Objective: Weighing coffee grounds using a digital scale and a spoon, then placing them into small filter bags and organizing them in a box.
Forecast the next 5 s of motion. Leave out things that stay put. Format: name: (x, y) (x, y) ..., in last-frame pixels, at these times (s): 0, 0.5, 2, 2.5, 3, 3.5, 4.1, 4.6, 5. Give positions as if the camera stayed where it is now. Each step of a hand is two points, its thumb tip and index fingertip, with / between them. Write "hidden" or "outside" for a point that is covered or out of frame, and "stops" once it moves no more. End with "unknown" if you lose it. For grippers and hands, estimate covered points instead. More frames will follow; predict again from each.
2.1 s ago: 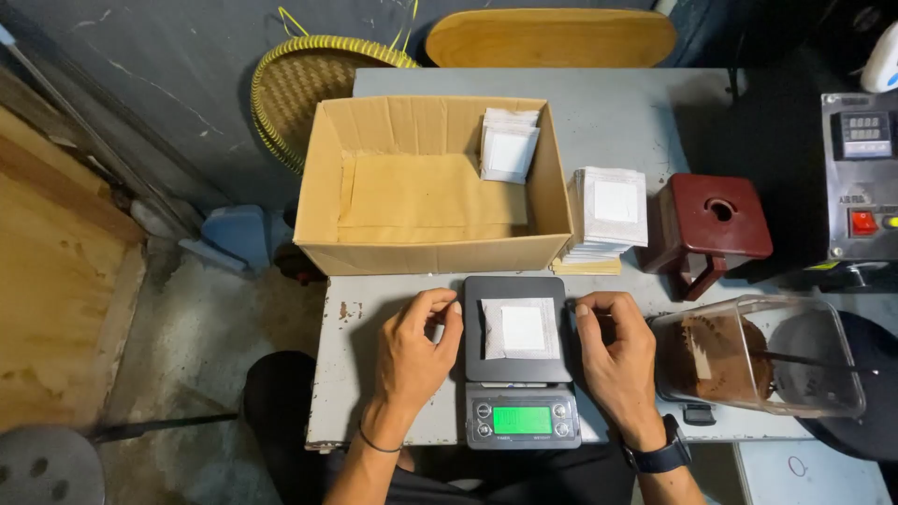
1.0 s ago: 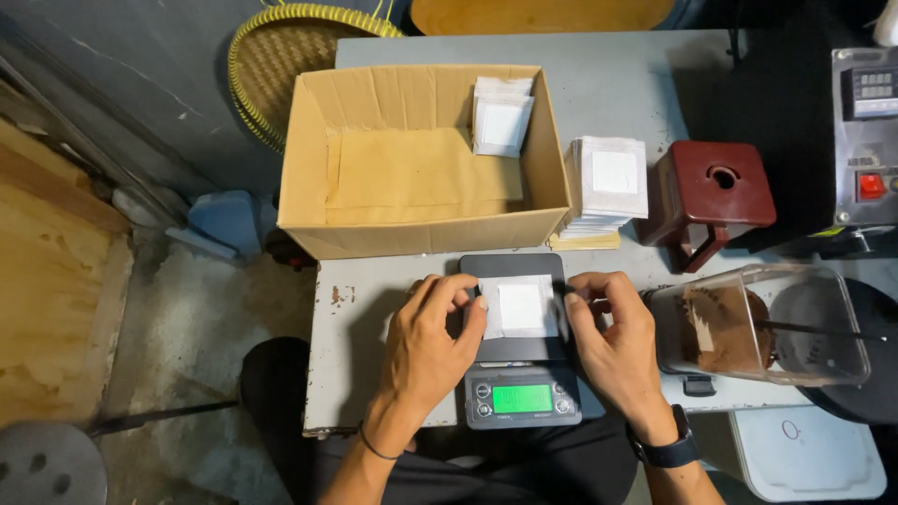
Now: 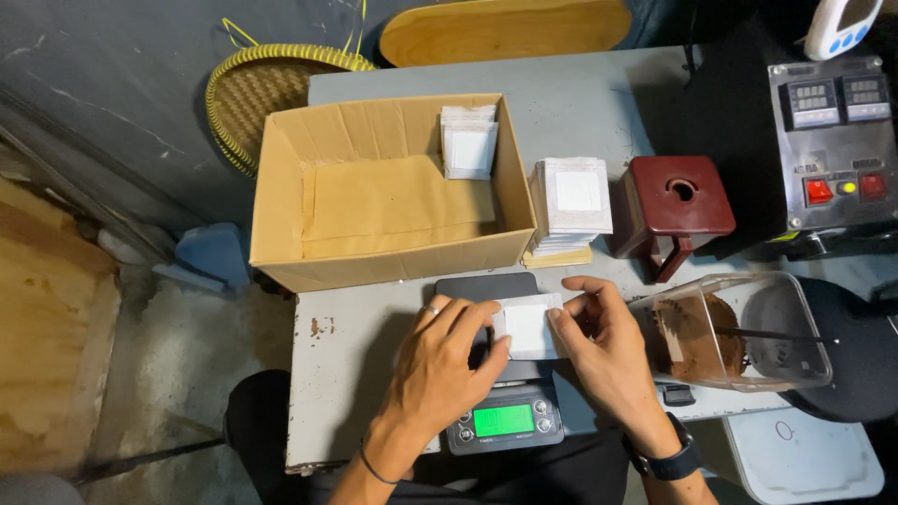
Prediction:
white paper filter bag: (528, 327) (527, 319) (531, 323) (539, 321) (582, 324) (622, 332) (624, 336) (633, 331) (632, 329)
black long-handled spoon: (765, 335) (765, 335) (765, 335) (765, 335) (765, 335) (821, 334) (784, 335) (814, 334) (856, 352)
left hand: (500, 335)/(495, 314) (549, 363)/(534, 279) (540, 354)/(535, 295) (552, 350)/(551, 296) (598, 353)/(599, 305) (654, 360)/(645, 309) (653, 363)/(641, 317) (658, 358)/(664, 307) (658, 357)/(665, 306)
right hand: (557, 312)/(564, 287) (544, 308)/(552, 261) (528, 357)/(544, 348) (559, 357)/(573, 331) (784, 340)/(821, 322) (833, 337)/(823, 339) (773, 335)/(757, 342) (871, 332)/(838, 331) outside

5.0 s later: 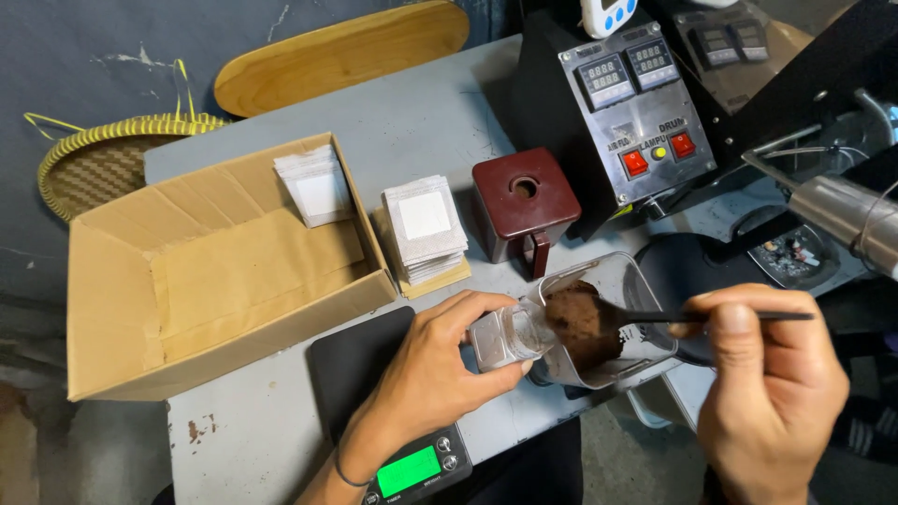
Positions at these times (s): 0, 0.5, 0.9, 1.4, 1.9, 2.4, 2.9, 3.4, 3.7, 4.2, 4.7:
white paper filter bag: (509, 334) (501, 338) (504, 337) (503, 334) (497, 342) (497, 336) (492, 341) (465, 347) (425, 355) (367, 357) (369, 367)
black long-handled spoon: (679, 316) (560, 370) (661, 310) (646, 306) (602, 336) (683, 321) (615, 320) (614, 332) stops
left hand: (521, 365)/(519, 309) (514, 362)/(509, 311) (513, 364)/(508, 314) (514, 362)/(506, 309) (514, 368)/(512, 315) (508, 363)/(500, 311) (505, 371)/(496, 313) (466, 384)/(467, 318) (427, 385)/(421, 310) (350, 366)/(346, 340) (344, 367)/(328, 344)
right hand: (734, 301)/(713, 306) (588, 393)/(553, 379) (701, 303)/(682, 303) (679, 293)/(664, 297) (644, 340)/(626, 334) (744, 314)/(722, 313) (597, 324)/(608, 281) (490, 381)/(518, 315) (429, 361)/(445, 295) (383, 346)/(386, 332) (390, 357)/(403, 355)

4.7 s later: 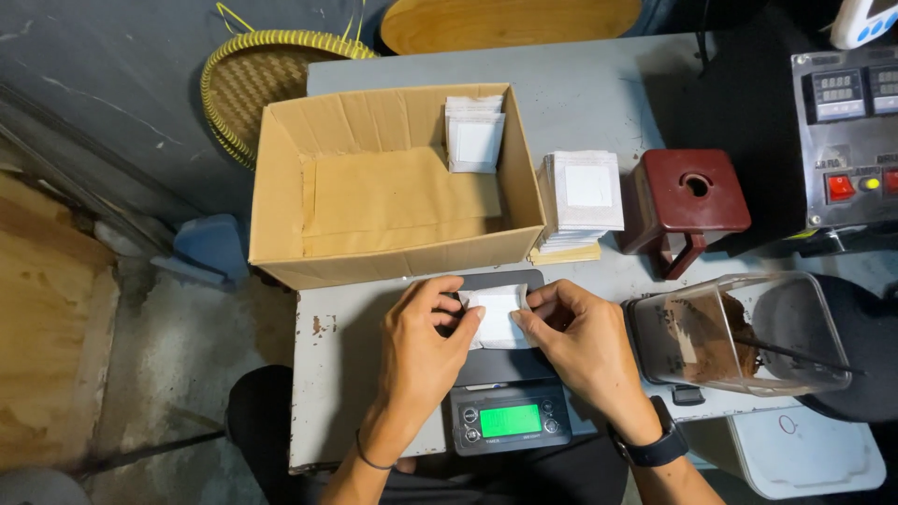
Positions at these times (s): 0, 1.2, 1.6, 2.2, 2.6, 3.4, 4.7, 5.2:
white paper filter bag: (497, 317) (502, 317) (502, 317) (544, 317) (567, 315) (641, 316) (677, 330) (664, 325)
black long-handled spoon: (786, 352) (786, 352) (786, 352) (786, 352) (786, 352) (786, 352) (779, 365) (816, 354)
left hand: (476, 310)/(463, 285) (423, 311)/(422, 322) (461, 320)/(458, 318) (522, 329)/(516, 315) (575, 365)/(570, 270) (653, 351)/(641, 293) (659, 345)/(691, 293) (656, 347)/(682, 290)
right hand: (518, 314)/(529, 316) (575, 299)/(569, 309) (570, 303)/(563, 307) (566, 305)/(570, 281) (585, 315)/(603, 264) (802, 362)/(835, 341) (776, 369)/(771, 357) (863, 363)/(839, 357)

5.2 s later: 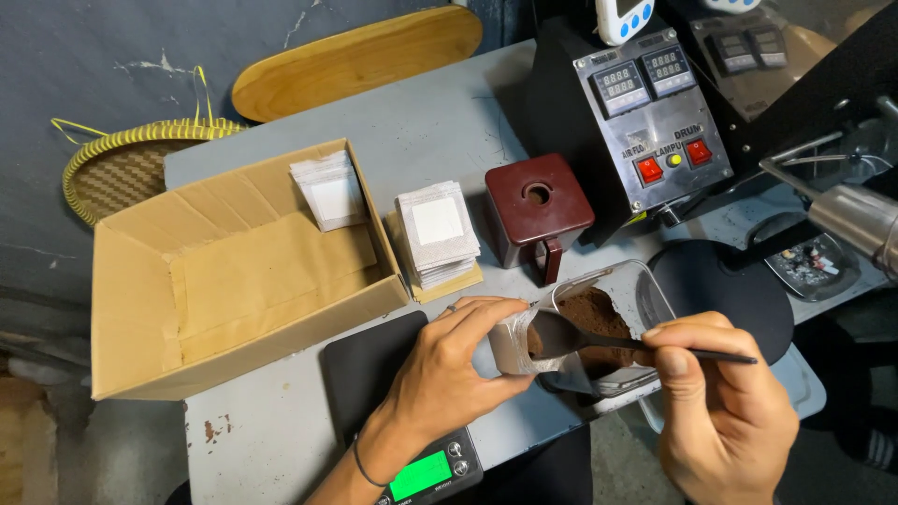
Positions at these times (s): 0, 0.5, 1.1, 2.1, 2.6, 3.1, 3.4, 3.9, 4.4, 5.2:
white paper filter bag: (522, 342) (527, 333) (526, 338) (470, 346) (420, 354) (387, 364) (392, 365) (398, 362) (399, 360) (412, 353)
black long-handled spoon: (638, 344) (712, 333) (641, 340) (621, 350) stops
left hand: (523, 364)/(523, 306) (531, 363)/(525, 301) (523, 360)/(525, 305) (479, 375)/(463, 320) (426, 391)/(400, 319) (365, 371)/(353, 350) (364, 378)/(341, 351) (312, 372)/(304, 364) (292, 387)/(293, 378) (374, 378)/(370, 367)
right hand: (672, 345)/(659, 341) (755, 329)/(742, 333) (647, 350)/(638, 346) (517, 407)/(538, 331) (418, 359)/(422, 323) (398, 356)/(416, 372) (407, 355)/(422, 365) (421, 336)/(438, 349) (467, 326)/(459, 321) (451, 330)/(452, 326)

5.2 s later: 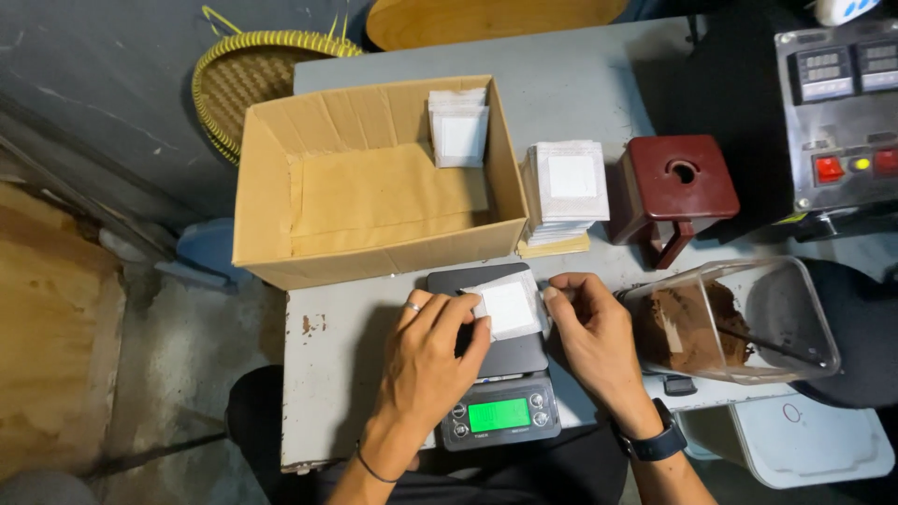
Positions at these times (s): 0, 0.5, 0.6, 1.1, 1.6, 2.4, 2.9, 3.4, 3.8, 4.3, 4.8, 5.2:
white paper filter bag: (505, 306) (530, 302) (535, 300) (562, 296) (587, 302) (636, 314) (636, 315) (649, 324) (639, 319) (632, 315) (627, 318) (585, 319)
black long-handled spoon: (765, 345) (765, 345) (765, 345) (765, 345) (765, 345) (779, 332) (824, 381) (759, 353) (797, 355) (758, 343) (759, 339) (765, 345)
left hand: (480, 317)/(478, 305) (528, 334)/(512, 285) (536, 348)/(523, 270) (585, 336)/(569, 264) (610, 331)/(605, 281) (646, 337)/(660, 278) (634, 336)/(661, 277) (650, 337)/(671, 289) (637, 345)/(658, 284) (632, 341)/(646, 283) (624, 345)/(638, 286) (586, 344)/(588, 287)
right hand: (553, 292)/(550, 289) (554, 296)/(565, 264) (555, 300)/(568, 260) (574, 318)/(613, 259) (849, 351)/(883, 342) (770, 335)/(762, 325) (869, 412)/(830, 397) (801, 370)/(762, 356) (864, 374)/(837, 363) (781, 354)/(764, 342) (746, 347)/(739, 324) (703, 365)/(709, 344)

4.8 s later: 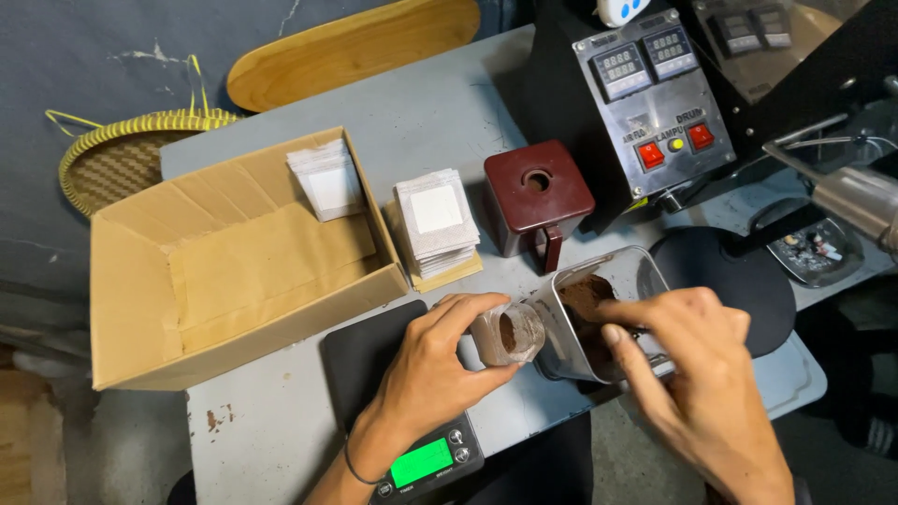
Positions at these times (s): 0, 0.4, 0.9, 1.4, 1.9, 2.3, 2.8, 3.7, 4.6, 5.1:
white paper filter bag: (508, 334) (463, 347) (395, 354) (375, 365) (377, 365) (377, 366) (377, 366) (419, 350) (488, 326) (515, 335)
black long-handled spoon: (626, 325) (621, 332) (614, 343) (614, 343) (614, 343) (614, 343) (614, 343) (614, 343) (614, 343) (647, 343)
left hand: (512, 360)/(508, 301) (476, 369)/(460, 315) (398, 384)/(385, 324) (377, 395)/(368, 368) (316, 377)/(318, 370) (297, 391)/(301, 385) (316, 388)/(313, 385) (427, 381)/(399, 333) (511, 359)/(489, 302) (521, 361)/(514, 303)
right hand: (610, 338)/(601, 317) (553, 377)/(554, 354) (413, 344)/(417, 310) (402, 352)/(411, 315) (421, 330)/(431, 341) (458, 308)/(466, 339) (454, 310)/(463, 333) (446, 327)/(452, 298) (612, 350)/(620, 328) (632, 337)/(639, 337)

